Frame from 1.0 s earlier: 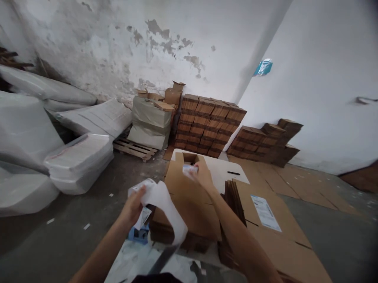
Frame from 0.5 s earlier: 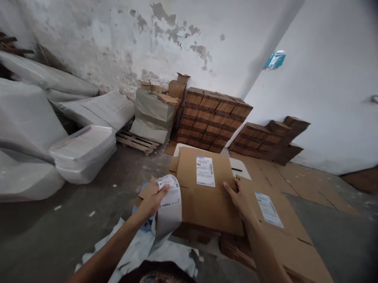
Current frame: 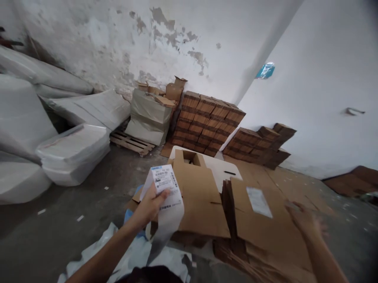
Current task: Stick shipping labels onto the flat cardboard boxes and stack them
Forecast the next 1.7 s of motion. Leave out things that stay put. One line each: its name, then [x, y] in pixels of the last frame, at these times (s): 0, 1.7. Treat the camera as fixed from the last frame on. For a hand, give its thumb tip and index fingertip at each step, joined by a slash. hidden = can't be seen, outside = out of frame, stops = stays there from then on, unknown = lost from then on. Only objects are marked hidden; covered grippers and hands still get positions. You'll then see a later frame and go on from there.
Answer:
strip of white shipping labels: [166, 198] [177, 204]
left hand: [173, 190]/[172, 179] [180, 204]/[181, 195]

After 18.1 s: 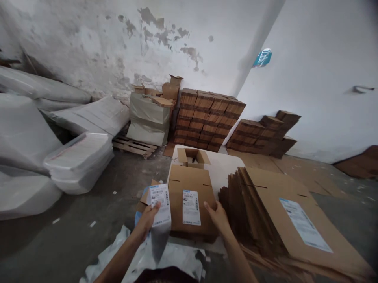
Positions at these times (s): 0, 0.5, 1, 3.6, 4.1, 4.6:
strip of white shipping labels: [160, 212] [169, 205] [166, 205] [172, 215] [163, 204] [178, 202]
flat cardboard box: [191, 199] [230, 204] [308, 215] [308, 215] [308, 215] hidden
flat cardboard box: hidden hidden [193, 192] [202, 205] [204, 196] [307, 215]
left hand: [162, 203]/[164, 201] [175, 199]/[174, 191] [167, 197]/[176, 199] [171, 202]/[173, 200] [167, 199]/[170, 195] [181, 209]/[180, 198]

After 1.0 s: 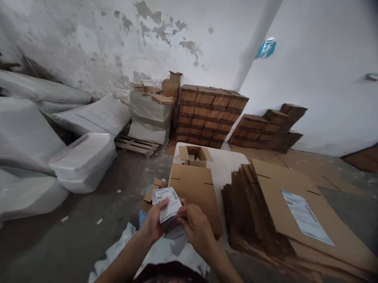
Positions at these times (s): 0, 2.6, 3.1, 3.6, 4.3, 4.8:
strip of white shipping labels: [167, 206] [174, 216] [165, 205] [180, 204] [157, 209] [167, 217]
flat cardboard box: [195, 193] [205, 205] [207, 196] [317, 216] stops
left hand: [168, 198]/[178, 199] [173, 202]/[175, 200] [168, 200]/[171, 196] [182, 211]/[181, 199] [155, 202]/[157, 200] [169, 205]/[169, 202]
right hand: [186, 217]/[182, 216] [216, 200]/[223, 193] [244, 197]/[245, 194] [221, 206]/[223, 181] [198, 200]/[199, 191] [196, 202]/[191, 195]

